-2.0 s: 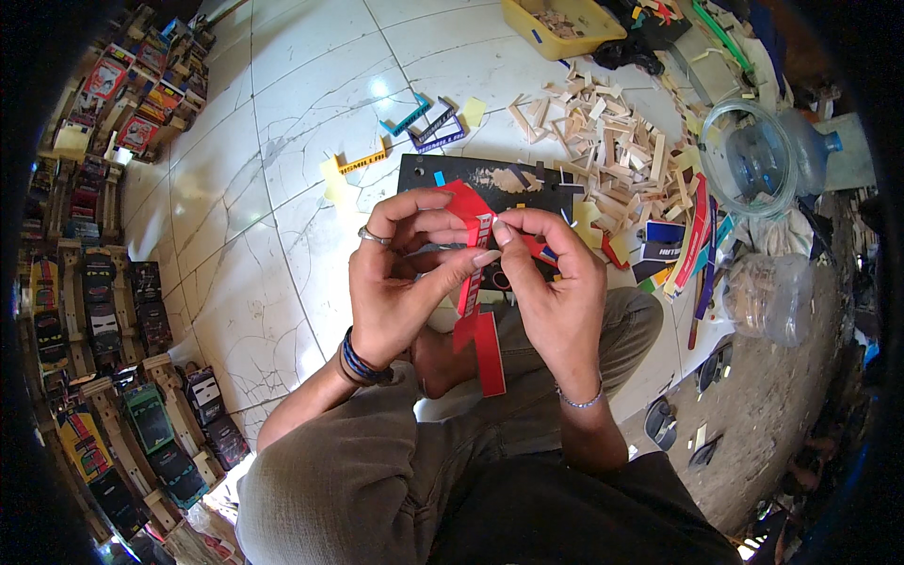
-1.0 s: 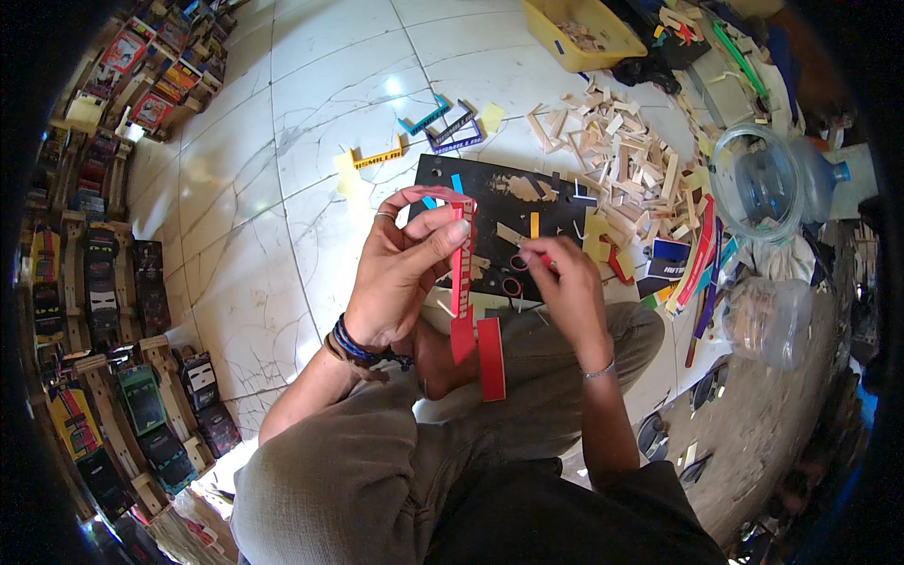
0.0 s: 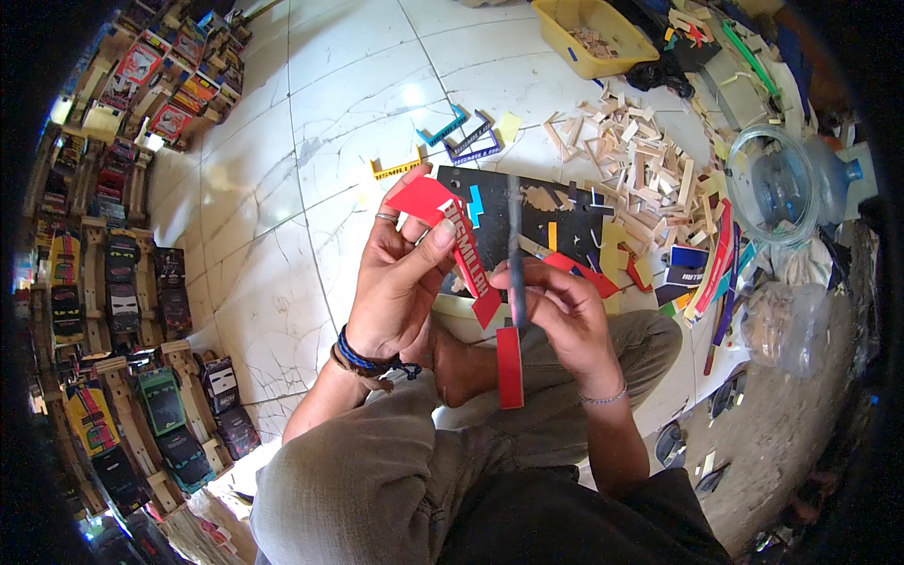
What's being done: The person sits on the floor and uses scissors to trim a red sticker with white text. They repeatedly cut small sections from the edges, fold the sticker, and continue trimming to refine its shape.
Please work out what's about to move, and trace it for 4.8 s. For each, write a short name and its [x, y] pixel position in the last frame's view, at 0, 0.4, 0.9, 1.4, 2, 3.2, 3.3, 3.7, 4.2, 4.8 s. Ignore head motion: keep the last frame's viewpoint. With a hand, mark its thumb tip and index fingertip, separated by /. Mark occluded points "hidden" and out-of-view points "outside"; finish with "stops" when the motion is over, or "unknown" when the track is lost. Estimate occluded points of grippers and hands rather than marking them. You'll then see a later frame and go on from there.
red sticker with white text on a wooden frame piece: [462, 247] [465, 246] [471, 251] [471, 247] [472, 246] [486, 272] [487, 270] [455, 246] [486, 284] [539, 275]
scissors with black and pink handles: [516, 261] [494, 258] [490, 247] [487, 247] [490, 245] [526, 273] [525, 272] [528, 260] stops
left hand: [442, 229]/[420, 173] [446, 235]/[428, 177] [457, 235]/[438, 185] [454, 234]/[439, 186] [458, 235]/[443, 185] [463, 246]/[459, 180] [466, 248]/[446, 172] [490, 271]/[400, 149] [500, 304]/[397, 155] [494, 331]/[485, 217]
right hand: [521, 295]/[505, 274] [502, 297]/[533, 265] [496, 295]/[532, 266] [496, 289]/[527, 270] [500, 287]/[531, 268] [529, 276]/[531, 265] [530, 274]/[530, 265] [519, 277]/[528, 252] [508, 306]/[518, 270] [552, 298]/[560, 256]

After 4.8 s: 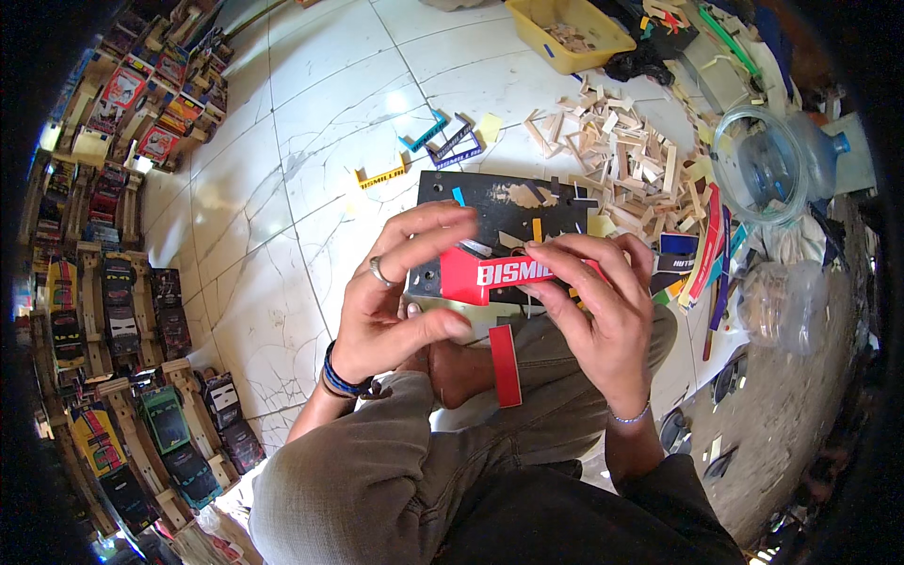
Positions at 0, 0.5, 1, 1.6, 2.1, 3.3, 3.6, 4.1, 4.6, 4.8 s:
red sticker with white text on a wooden frame piece: [520, 271] [522, 287] [520, 285] [523, 270] [521, 266] [451, 255] [452, 372] [376, 474] [335, 410] [341, 359]
left hand: [477, 329]/[459, 218] [476, 313]/[479, 283] [476, 300]/[474, 271] [482, 304]/[487, 252] [480, 290]/[483, 253] [373, 285]/[374, 202] [361, 430]/[363, 375] [286, 521]/[261, 483] [258, 366]/[199, 285] [267, 308]/[260, 267]
right hand: [535, 293]/[539, 251] [530, 308]/[530, 269] [525, 311]/[529, 274] [543, 290]/[538, 255] [537, 287]/[526, 251] [473, 275]/[472, 234] [457, 351]/[470, 334] [404, 452]/[375, 434] [343, 386]/[297, 359] [349, 337]/[320, 318]

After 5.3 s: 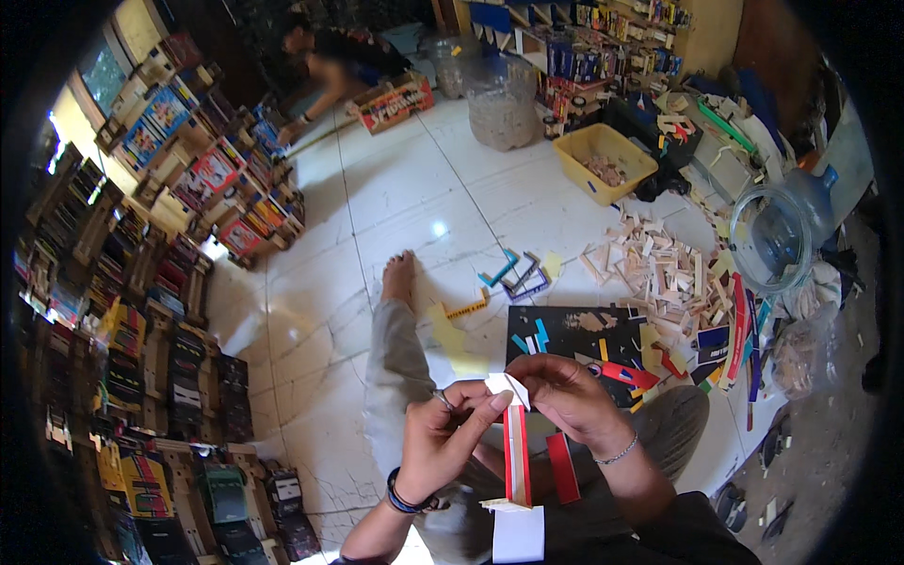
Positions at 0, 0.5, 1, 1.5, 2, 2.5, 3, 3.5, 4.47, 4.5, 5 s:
red sticker with white text on a wooden frame piece: [516, 452] [541, 469] [541, 474] [512, 469] [542, 439] [545, 471] [554, 455] [565, 459] [556, 463] stops
scissors with black and pink handles: [580, 370] [580, 370] [580, 370] [580, 370] [580, 370] [580, 370] [580, 370] [579, 382] [570, 491] [570, 491] [579, 493]
left hand: [496, 403]/[500, 388] [531, 424]/[536, 410] [534, 428]/[536, 415] [494, 438]/[494, 426] [499, 440]/[517, 416] [522, 474]/[529, 455] [521, 461]/[521, 439] [531, 456]/[534, 442] [528, 469]/[531, 449] stops
right hand: [527, 384]/[509, 372] [559, 421]/[549, 402] [558, 422]/[553, 405] [525, 445]/[496, 428] [540, 463]/[538, 438] [537, 490]/[538, 469] [583, 414]/[583, 401] [592, 394]/[602, 385] [582, 530]/[586, 514] [583, 528]/[588, 514] [593, 529]/[596, 518]

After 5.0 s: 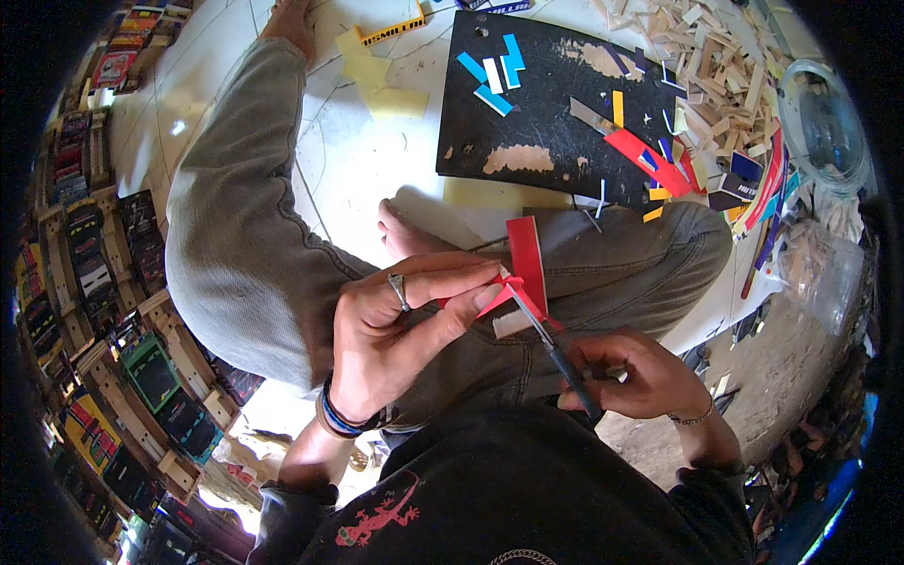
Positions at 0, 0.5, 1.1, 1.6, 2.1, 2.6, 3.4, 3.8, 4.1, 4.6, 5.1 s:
red sticker with white text on a wooden frame piece: [517, 297] [502, 294] [499, 293] [522, 274] [544, 341] [546, 352] [523, 332] [515, 361] [521, 367] [525, 360] [537, 341]
scissors with black and pink handles: [554, 349] [558, 355] [622, 248] [576, 138] stops
left hand: [477, 309]/[487, 272] [483, 308]/[491, 274] [478, 296]/[488, 264] [482, 308]/[481, 263] [477, 311]/[487, 274] [480, 308]/[497, 275] [491, 282]/[480, 249] [493, 297]/[496, 264] [503, 311]/[513, 269] [500, 312]/[507, 260] [483, 315]/[480, 241]
right hand: [565, 409]/[571, 386] [566, 410]/[581, 392] [598, 298]/[617, 280] [589, 179]/[597, 167] [544, 341]/[522, 309] [547, 331]/[509, 325] [533, 294]/[472, 302] [517, 312]/[464, 324] [519, 313]/[471, 327] [518, 310]/[471, 323] [537, 304]/[491, 309]

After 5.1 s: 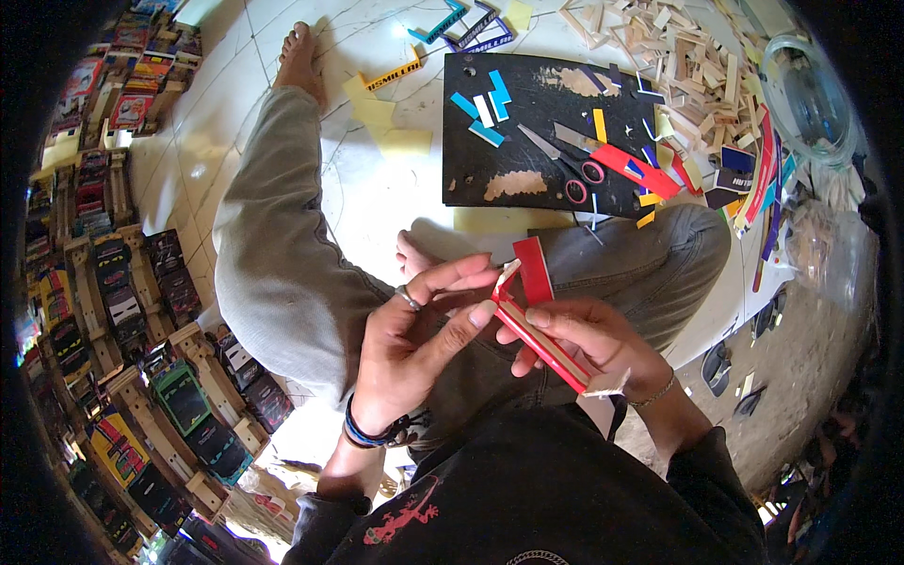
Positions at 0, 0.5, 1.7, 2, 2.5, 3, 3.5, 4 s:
red sticker with white text on a wooden frame piece: [541, 343] [539, 355] [463, 404] [455, 406] [439, 409] [437, 412] stops
scissors with black and pink handles: [564, 158] [564, 158] [578, 171] [553, 244] [535, 343] [523, 357] stops
left hand: [489, 322]/[482, 259] [486, 323]/[483, 279] [490, 337]/[494, 318] [487, 334]/[489, 314] [476, 341]/[476, 319] [473, 353]/[477, 326] [473, 355]/[476, 329] [476, 359]/[479, 339]
right hand: [538, 311]/[499, 320] [533, 328]/[510, 338] [591, 195]/[613, 183] [579, 267]/[570, 258] [541, 386]/[550, 349] [542, 401]/[562, 351] [543, 399]/[566, 354] [551, 393]/[576, 353]

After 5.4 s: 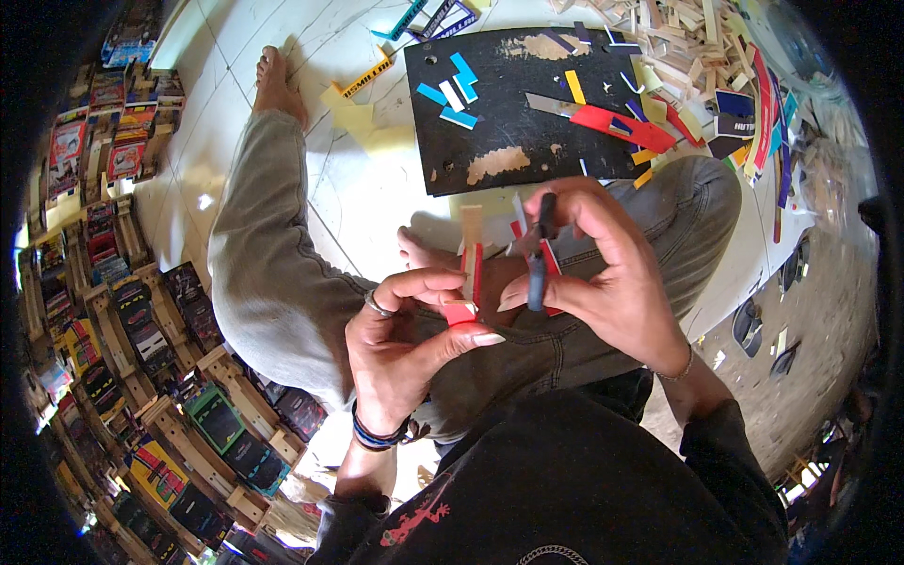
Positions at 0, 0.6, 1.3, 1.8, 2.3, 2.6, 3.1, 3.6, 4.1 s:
red sticker with white text on a wooden frame piece: [470, 275] [495, 282] [488, 300] [518, 306] [516, 325] [514, 315] [489, 304] [491, 313] [480, 311]
scissors with black and pink handles: [535, 251] [516, 251] [503, 253] [529, 229] [529, 243] [550, 224] [532, 315] stops
left hand: [488, 340]/[451, 275] [493, 362]/[462, 275] [409, 270]/[420, 237] [456, 291]/[453, 250] [465, 307]/[452, 261] [465, 322]/[442, 271] [460, 338]/[442, 315] [453, 335]/[431, 310] [450, 337]/[425, 310]
right hand: [524, 289]/[541, 229] [511, 291]/[524, 216] [510, 293]/[519, 229] [519, 288]/[511, 241] [514, 301]/[506, 260] [522, 297]/[520, 247] [555, 356]/[587, 287] [560, 347]/[589, 293] [562, 341]/[596, 299]

